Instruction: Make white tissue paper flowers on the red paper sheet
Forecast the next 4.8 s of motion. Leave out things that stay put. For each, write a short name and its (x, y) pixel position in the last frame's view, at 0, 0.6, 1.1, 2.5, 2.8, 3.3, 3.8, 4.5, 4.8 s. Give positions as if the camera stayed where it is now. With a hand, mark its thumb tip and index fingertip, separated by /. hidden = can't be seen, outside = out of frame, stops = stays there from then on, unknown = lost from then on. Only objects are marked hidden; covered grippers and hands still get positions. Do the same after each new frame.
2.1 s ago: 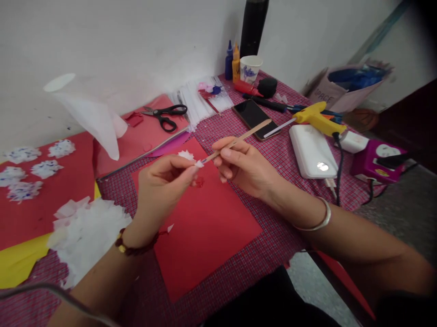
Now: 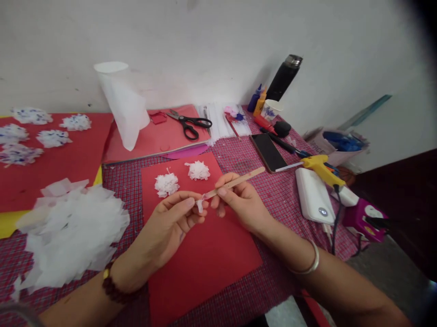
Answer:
wooden craft stick: (234, 183) (243, 188) (240, 187) (225, 169) (226, 168) (238, 172) (235, 175) (240, 202) (244, 201)
small white tissue square: (201, 203) (208, 203) (207, 201) (210, 191) stops
small white tissue square: hidden hidden hidden hidden hidden hidden hidden (173, 221) (194, 218)
left hand: (197, 200)/(199, 200) (205, 206)/(210, 200) (207, 205)/(210, 201) (211, 237)/(216, 238) (211, 238)/(215, 239) (211, 265)/(219, 253) (83, 291)/(107, 267) (169, 221)/(162, 230) (190, 216)/(181, 226)
right hand: (218, 189)/(217, 189) (220, 188)/(213, 192) (218, 191)/(217, 195) (213, 183)/(214, 186) (215, 183)/(215, 187) (224, 182)/(225, 185) (222, 185)/(221, 187) (216, 211)/(216, 210) (218, 210)/(217, 209)

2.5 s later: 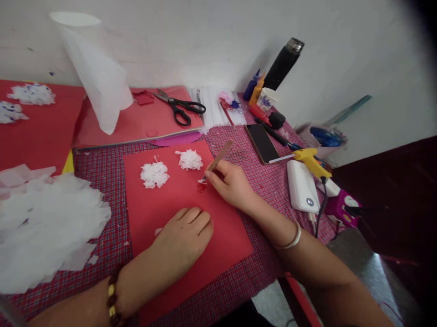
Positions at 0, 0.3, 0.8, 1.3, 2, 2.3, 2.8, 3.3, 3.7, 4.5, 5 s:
wooden craft stick: (218, 158) (220, 158) (233, 162) (229, 165) (237, 194) (241, 192) (242, 188) (251, 180) (270, 170) (244, 164) (231, 165)
small white tissue square: hidden hidden hidden hidden (161, 215) (186, 211) (189, 205) (209, 193) (230, 180) (216, 181) (208, 183)
left hand: (202, 228)/(207, 229) (203, 229)/(207, 230) (203, 256)/(210, 244) (53, 294)/(83, 265) (156, 215)/(148, 225) (181, 209)/(171, 219) (176, 207)/(176, 205) (206, 197)/(204, 192) (219, 187)/(229, 184) (193, 180)/(198, 181) (184, 181)/(184, 188)
right hand: (206, 173)/(206, 176) (208, 173)/(208, 177) (217, 172)/(218, 175) (216, 176)/(215, 177) (210, 203)/(210, 202) (213, 202)/(211, 201) (215, 197)/(214, 196) (230, 184)/(225, 183) (252, 174)/(234, 172) (229, 161)/(226, 170) (214, 170)/(213, 178)

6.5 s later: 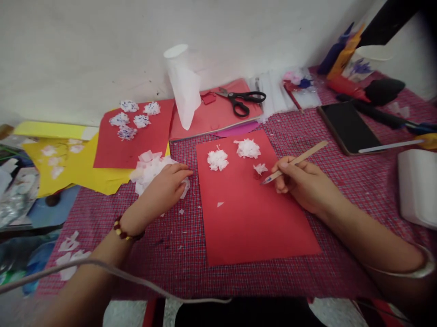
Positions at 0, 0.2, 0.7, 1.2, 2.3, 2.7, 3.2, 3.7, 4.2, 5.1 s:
wooden craft stick: (296, 162) (294, 163) (307, 173) (309, 178) (323, 158) (315, 138) (289, 142) (269, 153) (311, 137) (271, 179)
small white tissue square: hidden hidden (229, 173) (245, 175) (283, 165) (271, 154) (259, 167) (256, 168) hidden hidden
left hand: (184, 182)/(193, 177) (185, 182)/(187, 186) (233, 172)/(228, 162) (247, 171)/(246, 159) (268, 175)/(273, 176) (268, 156)/(268, 160) (230, 155)/(232, 158) (233, 161)/(231, 167) (231, 166)/(229, 172) (183, 180)/(186, 180)
right hand: (276, 162)/(274, 172) (277, 163)/(275, 173) (287, 172)/(272, 171) (277, 175)/(266, 175) (302, 152)/(289, 158) (294, 133)/(287, 142) (264, 149)/(267, 156) (259, 160)/(257, 162) (286, 143)/(285, 151) (256, 186)/(259, 191)

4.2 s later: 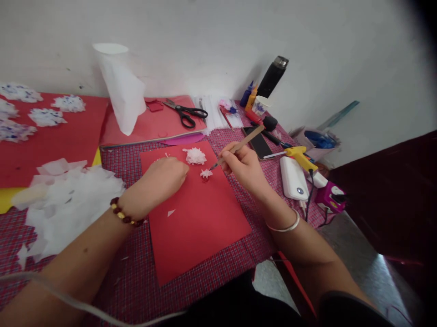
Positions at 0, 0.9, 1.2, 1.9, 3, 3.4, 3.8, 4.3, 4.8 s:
wooden craft stick: (238, 147) (216, 181) (215, 181) (214, 182) (215, 182) (241, 158) (244, 165) (249, 164) (234, 168)
small white tissue square: hidden hidden hidden hidden (47, 163) (121, 172) (193, 181) (192, 179) (185, 186)
left hand: (182, 173)/(180, 180) (123, 194)/(128, 193) (119, 199)/(120, 201) (53, 166)/(53, 162) (48, 155)/(40, 160) unknown
right hand: (223, 151)/(223, 157) (204, 188)/(207, 193) (203, 190)/(207, 194) (203, 191)/(206, 196) (203, 190)/(205, 194) (230, 159)/(226, 164) (232, 164)/(225, 167) (233, 164)/(227, 166) (222, 172)/(219, 177)

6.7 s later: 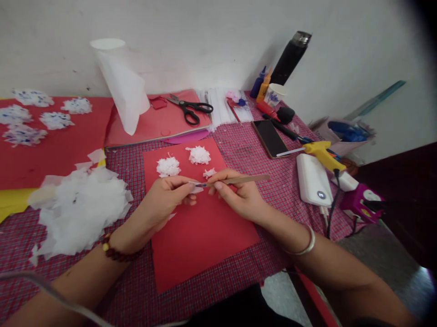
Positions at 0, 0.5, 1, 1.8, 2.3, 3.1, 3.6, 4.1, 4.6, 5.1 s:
wooden craft stick: (234, 181) (240, 172) (241, 172) (237, 165) (226, 160) (224, 160) (222, 159) (224, 159) (223, 159) (219, 161)
small white tissue square: (195, 187) (198, 184) (207, 183) (204, 178) (206, 176) stops
left hand: (199, 185)/(200, 187) (198, 186)/(200, 180) (202, 187)/(208, 183) (199, 181)/(206, 183) (187, 178)/(192, 181) (187, 179)/(191, 184) (191, 183)/(197, 186) (194, 184)/(198, 184) (206, 189)/(202, 177) (206, 190)/(202, 176)
right hand: (215, 185)/(209, 185) (222, 175)/(218, 176) (222, 170)/(214, 184) (227, 166)/(223, 165) (212, 170)/(210, 177) (212, 167)/(211, 172) (209, 168)/(207, 174) (210, 168)/(208, 173) (210, 166)/(209, 171) (208, 169)/(207, 174)

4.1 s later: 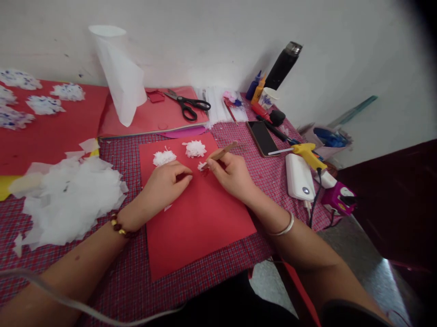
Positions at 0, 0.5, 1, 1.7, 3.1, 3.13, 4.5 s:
wooden craft stick: (221, 153) (220, 153) (216, 156) (215, 153) (220, 174) (217, 177) (242, 164)
small white tissue square: hidden hidden hidden hidden outside outside (195, 165)
left hand: (191, 177)/(194, 178) (202, 182)/(198, 171) (202, 183)/(198, 170) (199, 171)/(203, 171) (32, 125)/(33, 133) (34, 134)/(33, 142) (203, 172)/(200, 170)
right hand: (207, 161)/(205, 167) (208, 160)/(206, 164) (205, 162)/(204, 168) (205, 163)/(204, 166) (208, 178)/(205, 187) (206, 182)/(204, 190) (224, 165)/(216, 164)

